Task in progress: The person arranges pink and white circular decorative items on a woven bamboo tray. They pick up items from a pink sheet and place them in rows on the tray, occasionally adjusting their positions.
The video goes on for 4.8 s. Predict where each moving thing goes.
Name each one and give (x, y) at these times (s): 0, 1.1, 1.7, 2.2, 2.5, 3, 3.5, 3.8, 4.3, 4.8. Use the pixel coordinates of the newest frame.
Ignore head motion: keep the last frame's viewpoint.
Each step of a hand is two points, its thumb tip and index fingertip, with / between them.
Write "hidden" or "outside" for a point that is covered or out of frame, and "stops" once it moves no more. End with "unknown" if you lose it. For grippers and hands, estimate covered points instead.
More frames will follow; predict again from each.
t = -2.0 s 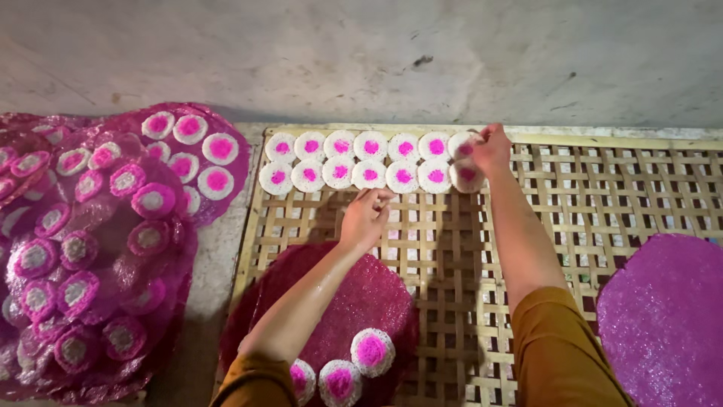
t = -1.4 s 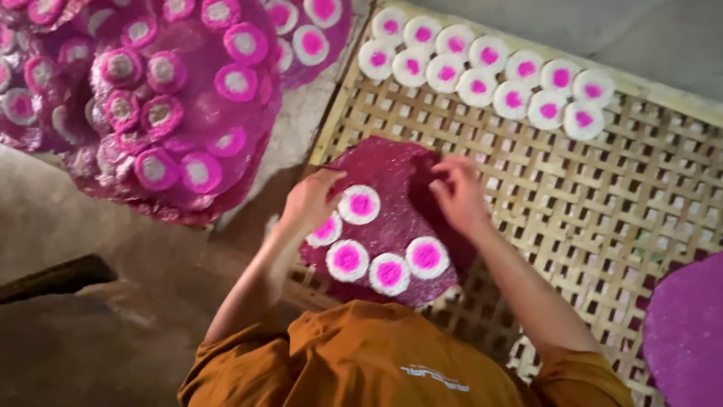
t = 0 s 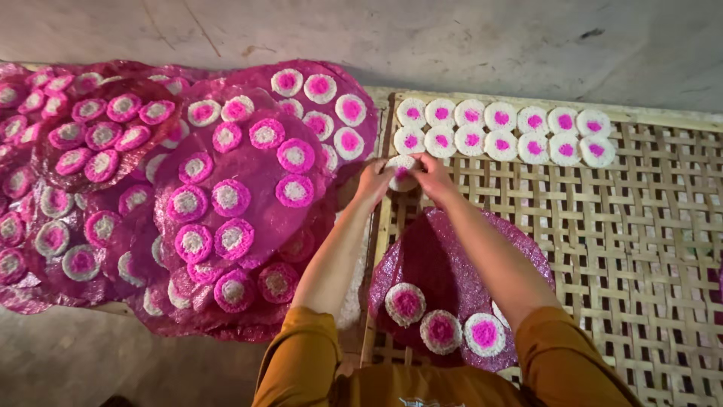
dark magenta round sheet: (461, 285) (451, 284) (495, 300) stops
white disc with pink center: (404, 303) (404, 303) (437, 327) (423, 273) (394, 204) stops
white disc with pink center: (503, 313) (503, 313) (503, 313) (503, 313) (503, 313) (503, 313) (561, 309) (565, 322) (419, 263) (387, 230)
left hand: (394, 169)/(390, 163) (378, 281)/(372, 267) (431, 320)/(431, 298) (411, 253)/(401, 234) (377, 197)/(376, 191) (374, 194)/(375, 187) (528, 300)/(525, 279) (543, 325)/(540, 307) (404, 253)/(402, 243) (374, 228)/(368, 220)
right hand: (410, 170)/(407, 159) (527, 274)/(535, 268) (488, 313)/(491, 296) (447, 259)/(434, 251) (396, 195)/(400, 183) (408, 194)/(418, 179) (566, 304)/(571, 296) (563, 326)/(546, 317) (426, 259)/(418, 247) (392, 222)/(401, 205)

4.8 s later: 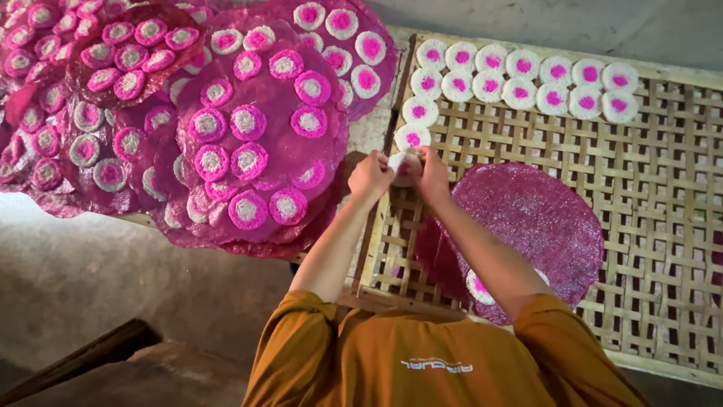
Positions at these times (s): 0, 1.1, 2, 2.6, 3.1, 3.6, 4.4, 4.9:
dark magenta round sheet: (511, 241) (511, 241) (511, 241) (511, 241) (511, 241) (511, 241) (509, 248) (649, 230)
white disc with pink center: (481, 286) (466, 279) (402, 192) (386, 193) stops
white disc with pink center: (538, 279) (538, 279) (538, 279) (533, 290) (460, 280) (392, 232) (371, 223) (371, 223)
left hand: (390, 170)/(385, 162) (481, 311)/(479, 289) (392, 194)/(382, 178) (491, 294)/(497, 269) (438, 250)/(460, 255) (383, 231)/(384, 213) (363, 230)/(357, 213) (398, 231)/(397, 215)
right hand: (408, 166)/(419, 149) (487, 287)/(471, 283) (410, 188)/(418, 176) (528, 284)/(534, 263) (466, 289)/(473, 271) (409, 229)/(411, 222) (554, 219)/(580, 209) outside

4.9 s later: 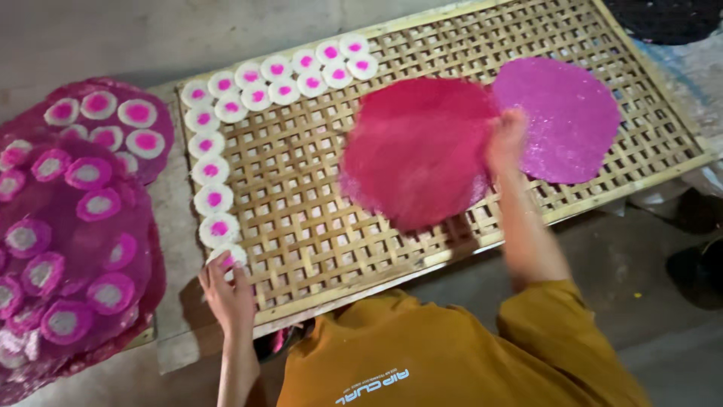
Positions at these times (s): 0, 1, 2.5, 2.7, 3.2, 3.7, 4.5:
dark magenta round sheet: (423, 150) hidden (543, 151) stops
light magenta round sheet: (68, 243) (53, 269) (278, 211) (374, 218) (402, 214) stops
pink disc with white center: hidden hidden (253, 271) (350, 272) (386, 268) stops
pink disc with white center: hidden hidden (208, 264) (308, 264) (333, 266) (243, 330) (240, 310)
pink disc with white center: hidden hidden (182, 239) (295, 239) (323, 235) stops
pink disc with white center: hidden hidden (201, 205) (311, 202) (346, 193) stops
pink disc with white center: hidden hidden (245, 234) (347, 234) (385, 230) stops
pink disc with white center: hidden hidden (252, 178) (357, 172) (397, 161) stops
pink disc with white center: hidden hidden (287, 157) (397, 171) (439, 170) stops
pink disc with white center: hidden hidden (321, 165) (427, 185) (470, 203) stops
pink disc with white center: hidden hidden (312, 217) (416, 230) (446, 242) stops
left hand: (237, 267)/(227, 253) (69, 342)/(55, 341) (175, 233)/(171, 228) (277, 234)/(271, 228) (332, 265)/(321, 244) (250, 324)/(222, 314) (251, 321)/(239, 303)
right hand: (496, 117)/(506, 109) (215, 215)/(204, 202) (332, 147)/(334, 145) (444, 167)/(446, 164) (395, 248)/(391, 244) (274, 291)/(268, 293) (258, 307)/(248, 299)

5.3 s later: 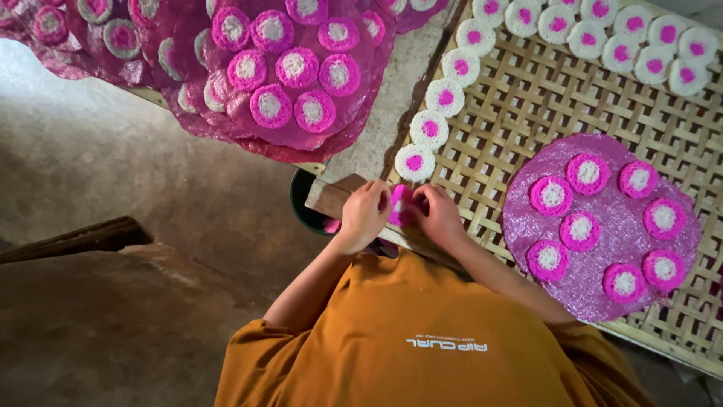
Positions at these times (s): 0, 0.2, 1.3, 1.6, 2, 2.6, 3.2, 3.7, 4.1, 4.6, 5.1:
pink disc with white center: (402, 206) (399, 207) (435, 193) stops
pink disc with white center: (551, 196) (551, 196) (574, 199) (570, 199) (570, 199) (570, 199) (570, 199) (569, 205) (536, 139) (498, 84) (506, 71)
pink disc with white center: (587, 173) (587, 173) (587, 173) (604, 171) (592, 161) (520, 64) (532, 45) stops
left hand: (390, 201)/(386, 195) (389, 199)/(385, 190) (489, 195)/(497, 186) (567, 187)/(586, 176) (572, 155)/(574, 147) (505, 59)/(505, 53) (523, 106)/(530, 95) (566, 203)/(556, 200) (526, 116)/(517, 108) (486, 77)/(482, 71) (503, 94)/(505, 71)
right hand: (409, 207)/(416, 195) (410, 203)/(415, 188) (571, 188)/(581, 179) (589, 189)/(592, 182) (609, 143)/(602, 144) (521, 62)/(534, 49) (561, 93)/(578, 76) (578, 224)/(557, 225) (543, 143)/(538, 131) (499, 89)/(512, 72) (599, 160)/(612, 148)

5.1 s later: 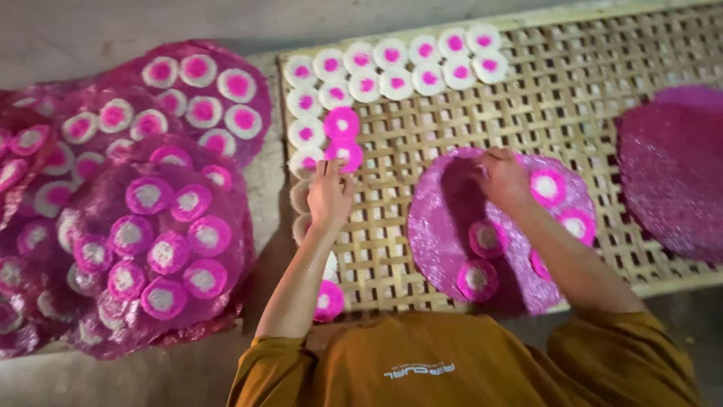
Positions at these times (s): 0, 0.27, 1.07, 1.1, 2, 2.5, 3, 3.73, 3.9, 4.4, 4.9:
pink disc with white center: (477, 279) (477, 279) (477, 279) (477, 279) (477, 279) (477, 279) (477, 279) (483, 279) (485, 279) (488, 278) (393, 265)
pink disc with white center: (487, 237) (487, 237) (487, 237) (487, 237) (487, 237) (499, 254) (375, 220) (359, 213) stops
pink disc with white center: (511, 171) (507, 168) (393, 180) (382, 182) (355, 184) stops
left hand: (350, 177)/(341, 158) (405, 191)/(406, 180) (370, 183)/(369, 175) (364, 181)/(364, 174) (367, 204)/(367, 183) (472, 248)/(473, 242) (365, 217)/(365, 206) (351, 232)/(336, 215) (362, 232)/(351, 215) (478, 290)/(480, 267) (382, 260)/(384, 250)
right hand: (471, 177)/(475, 162) (501, 182)/(504, 178) (407, 178)/(403, 165) (395, 181)/(389, 168) (458, 199)/(458, 187) (493, 248)/(501, 241) (385, 222)/(380, 214) (363, 205)/(364, 190) (396, 204)/(396, 187) (495, 290)/(509, 282) (405, 279)/(410, 258)

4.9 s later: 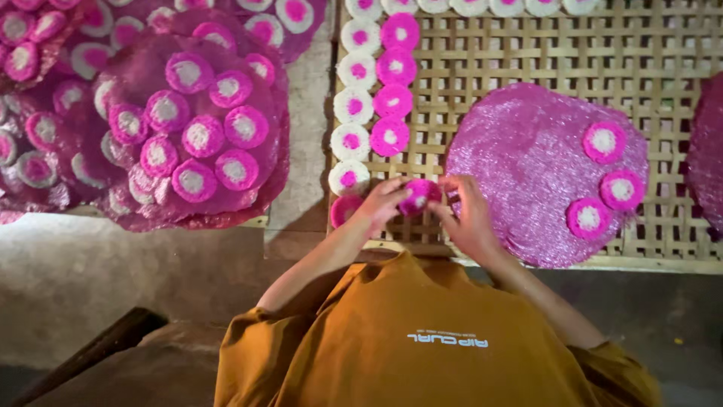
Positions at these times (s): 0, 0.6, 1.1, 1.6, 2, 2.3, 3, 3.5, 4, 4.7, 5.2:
pink disc with white center: (419, 198) (397, 173) (391, 169) stops
pink disc with white center: (621, 189) (621, 189) (616, 178) (667, 192) (423, 215) (379, 210) (391, 206) stops
pink disc with white center: (587, 217) (587, 217) (587, 217) (587, 217) (587, 217) (587, 217) (594, 214) (653, 213) (397, 243) (395, 236) (386, 226)
left hand: (409, 190)/(412, 183) (386, 178)/(379, 159) (423, 175)/(421, 154) (501, 208)/(502, 191) (412, 214)/(411, 202) (369, 214)/(362, 202) (402, 184)/(397, 161) (396, 181)/(397, 164) (393, 242)/(390, 228) (384, 230)/(375, 213) (473, 212)/(482, 194)
right hand: (434, 205)/(444, 185) (404, 162)/(409, 150) (591, 174)/(613, 167) (689, 183)/(692, 181) (436, 214)/(430, 195) (383, 210)/(387, 189) (569, 215)/(588, 210) (655, 206)/(649, 199) (404, 243)/(403, 224) (422, 223)/(430, 199) (583, 160)/(590, 155)

